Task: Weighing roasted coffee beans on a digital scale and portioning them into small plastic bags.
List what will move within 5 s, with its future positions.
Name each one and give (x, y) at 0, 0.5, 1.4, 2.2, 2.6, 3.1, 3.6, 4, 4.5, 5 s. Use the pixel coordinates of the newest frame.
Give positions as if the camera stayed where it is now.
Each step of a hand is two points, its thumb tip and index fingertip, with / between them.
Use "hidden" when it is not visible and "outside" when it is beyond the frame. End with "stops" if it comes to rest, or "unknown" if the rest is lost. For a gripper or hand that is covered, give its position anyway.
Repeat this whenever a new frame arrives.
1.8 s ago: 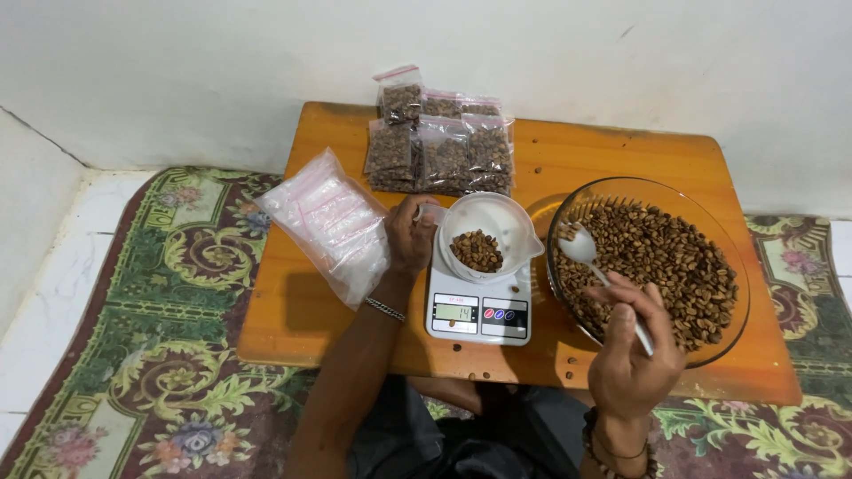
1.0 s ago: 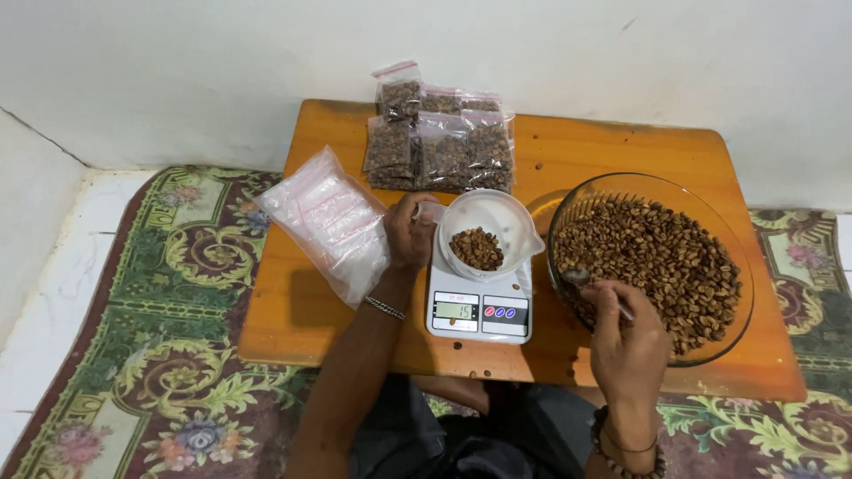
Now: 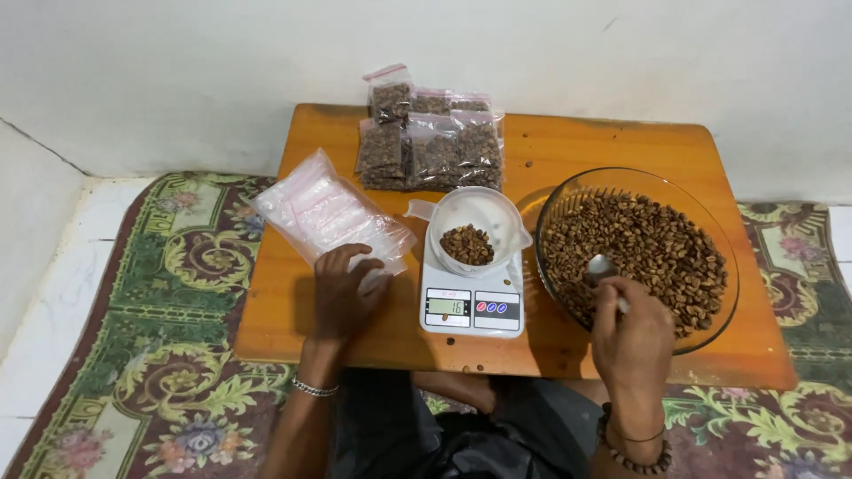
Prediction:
metal spoon: (607, 279) (601, 276) (589, 286) (557, 264) (605, 271) (603, 279) (576, 260) (582, 285) (598, 272) (602, 269)
small clear zip bag: hidden hidden hidden hidden (369, 268) (363, 279) (363, 294) stops
left hand: (388, 277)/(379, 268) (384, 274)/(380, 270) (380, 273)/(376, 269) (378, 271)/(374, 267) (369, 266)/(365, 260) (322, 277)/(331, 275) (309, 282)/(319, 283) stops
right hand: (608, 290)/(608, 285) (625, 296)/(616, 289) (593, 303)/(592, 293) (573, 310)/(561, 292) (608, 296)/(604, 283) (627, 299)/(616, 290) (584, 301)/(574, 292) (586, 297)/(583, 286) (620, 299)/(611, 288) (602, 290)/(598, 281)

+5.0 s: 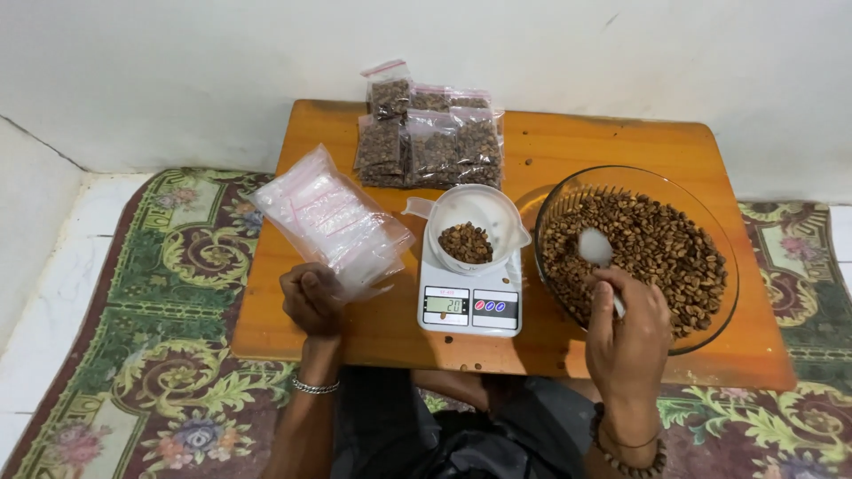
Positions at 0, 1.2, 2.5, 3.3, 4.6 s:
metal spoon: (603, 266) (598, 289) stops
small clear zip bag: (359, 286) (433, 322) (496, 324) (508, 336) (521, 329)
left hand: (306, 275)/(318, 276) (377, 303)/(397, 292) (483, 309)/(470, 280) (479, 306)/(470, 283) (499, 328)/(503, 318)
right hand: (603, 287)/(599, 278) (466, 357)/(457, 325) (511, 326)/(507, 329) (516, 325)/(510, 318) (505, 342)/(519, 345)

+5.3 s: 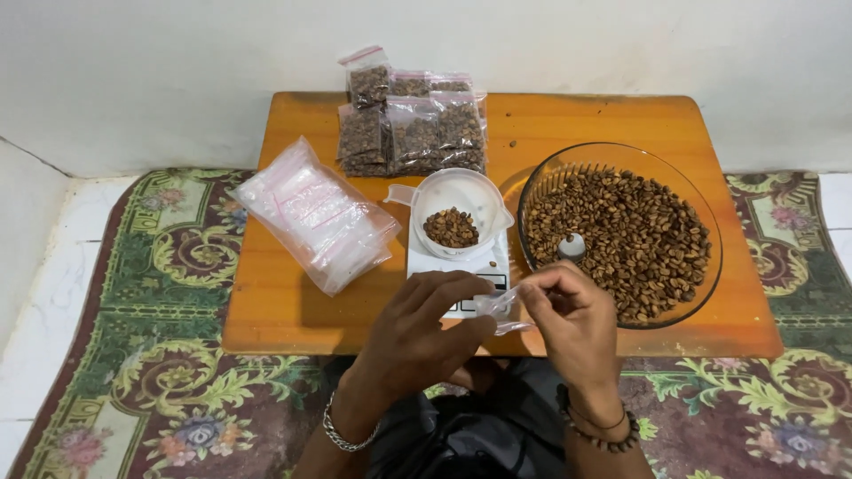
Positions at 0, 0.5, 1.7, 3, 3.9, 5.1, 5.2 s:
clear plastic measuring cup: (457, 213) (457, 213) (494, 167) (477, 177) (472, 179) (470, 210) (486, 176)
small clear zip bag: (502, 309) (475, 317) (444, 259) (453, 272) (454, 266) (454, 277) (456, 254)
left hand: (503, 360)/(482, 326) (467, 331)/(460, 322) (440, 262)/(440, 263) (448, 262)/(454, 261) (450, 255)/(460, 255) (444, 252)/(448, 241) (445, 254)/(448, 243)
right hand: (519, 289)/(517, 293) (482, 302)/(481, 293) (541, 163)/(526, 117) (530, 188)/(510, 157) (515, 188)/(506, 164) (496, 222)/(490, 221) (518, 191)/(517, 175)

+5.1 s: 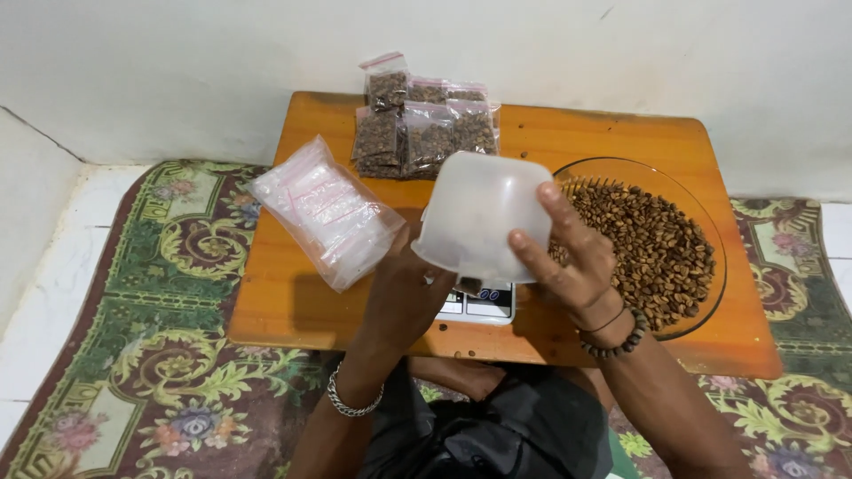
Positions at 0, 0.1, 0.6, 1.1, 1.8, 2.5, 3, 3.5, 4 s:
clear plastic measuring cup: (486, 217) (505, 184) (480, 215) (489, 208) stops
small clear zip bag: (465, 282) (468, 260) (457, 255) (466, 250) (482, 268) (483, 268) (480, 273) (492, 281) (485, 308)
left hand: (457, 257)/(461, 246) (457, 259)/(461, 248) (446, 253)/(448, 244) (455, 250)/(458, 241) (482, 260)/(478, 250) (471, 259)/(450, 256) (500, 262)/(503, 254) (461, 271)/(457, 270) (472, 329)/(464, 312)
right hand: (510, 230)/(505, 229) (534, 201)/(536, 185) (504, 208)/(499, 181) (510, 241)/(491, 207) (502, 260)/(493, 257) (513, 250)/(510, 247) (512, 258)/(506, 258) (540, 266)/(536, 266) (553, 291)/(547, 281)

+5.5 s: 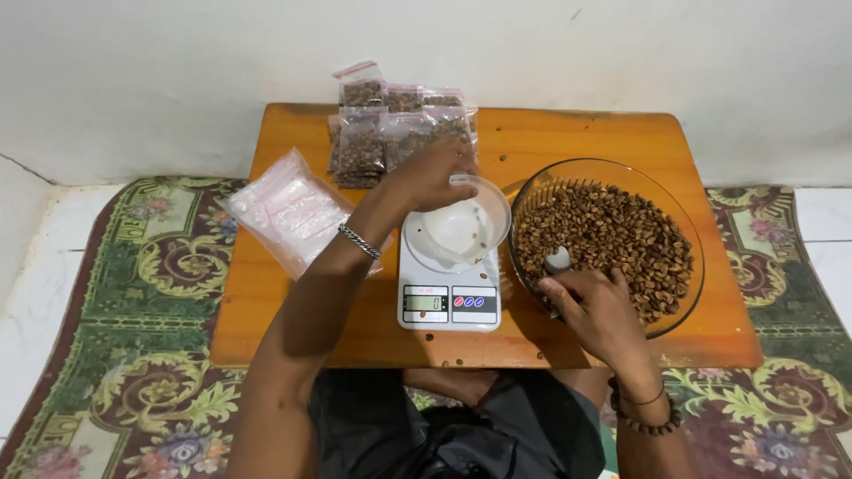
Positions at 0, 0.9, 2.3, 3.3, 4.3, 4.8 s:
metal spoon: (556, 270) (592, 273) (537, 246) (573, 259) (576, 270) (540, 254)
clear plastic measuring cup: (465, 221) (448, 229) stops
left hand: (473, 191)/(474, 179) (406, 205)/(408, 200) (409, 249)/(401, 224) (410, 244)/(396, 232) stops
right hand: (547, 280)/(544, 287) (605, 290)/(595, 279) (565, 270)/(549, 255) (609, 285)/(600, 275) (602, 279)/(596, 276) (565, 287)/(556, 278)

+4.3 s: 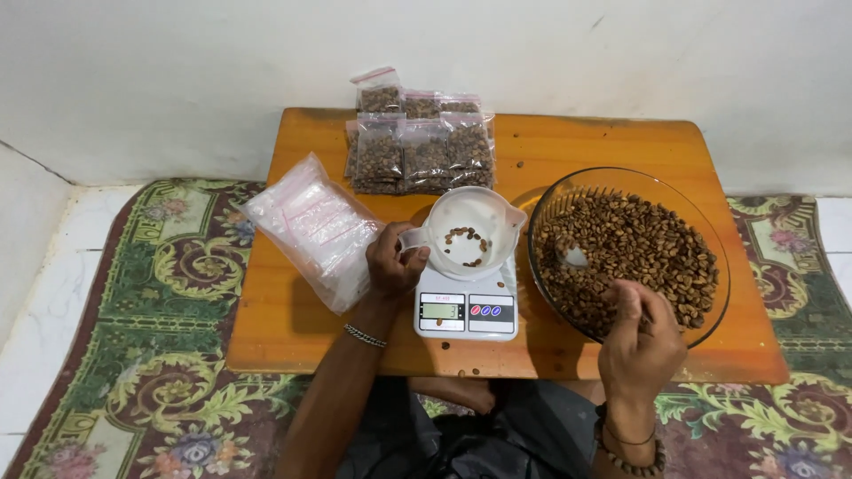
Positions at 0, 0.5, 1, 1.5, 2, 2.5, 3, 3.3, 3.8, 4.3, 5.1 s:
metal spoon: (599, 275) (564, 259) (612, 265) (591, 278) (546, 259) (581, 278) (602, 268) (548, 259) (576, 276) (602, 266) (596, 259)
right hand: (627, 286)/(619, 283) (590, 293)/(580, 283) (624, 278)/(618, 278) (613, 292)/(605, 290) (570, 300)/(556, 290) (598, 282)/(592, 283) (635, 289)/(620, 282) (574, 292)/(559, 285) (600, 275)/(586, 270) (640, 282)/(628, 271) (608, 278)/(606, 268)

